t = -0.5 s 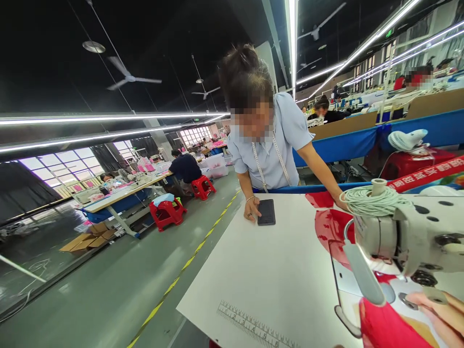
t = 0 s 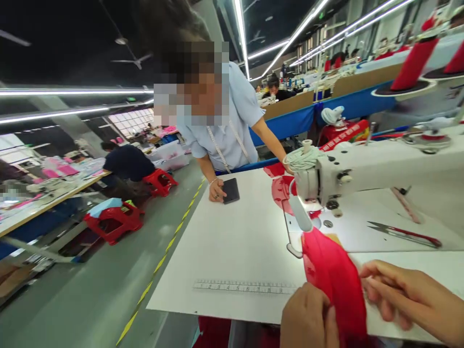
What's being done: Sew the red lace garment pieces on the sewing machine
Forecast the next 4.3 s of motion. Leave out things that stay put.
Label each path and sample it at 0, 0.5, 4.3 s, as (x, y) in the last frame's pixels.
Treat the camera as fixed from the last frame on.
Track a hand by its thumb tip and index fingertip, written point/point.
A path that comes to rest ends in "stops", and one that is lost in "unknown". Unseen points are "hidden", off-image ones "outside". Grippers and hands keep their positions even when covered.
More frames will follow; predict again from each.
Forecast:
red garment piece: (335, 278) (342, 279) (345, 267)
left hand: (336, 308)/(331, 314) (323, 289)/(322, 292) (322, 259)/(314, 251)

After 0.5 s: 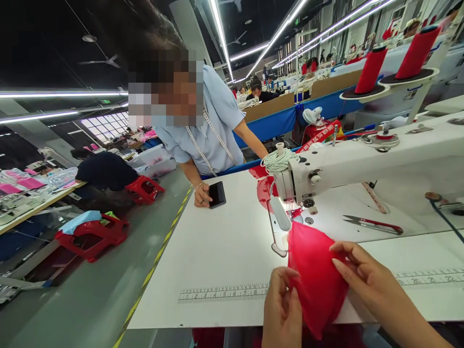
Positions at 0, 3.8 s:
red garment piece: (317, 274) (321, 261)
left hand: (299, 286)/(300, 289) (299, 257)/(294, 249)
right hand: (333, 258)/(327, 253) (311, 238)/(328, 239)

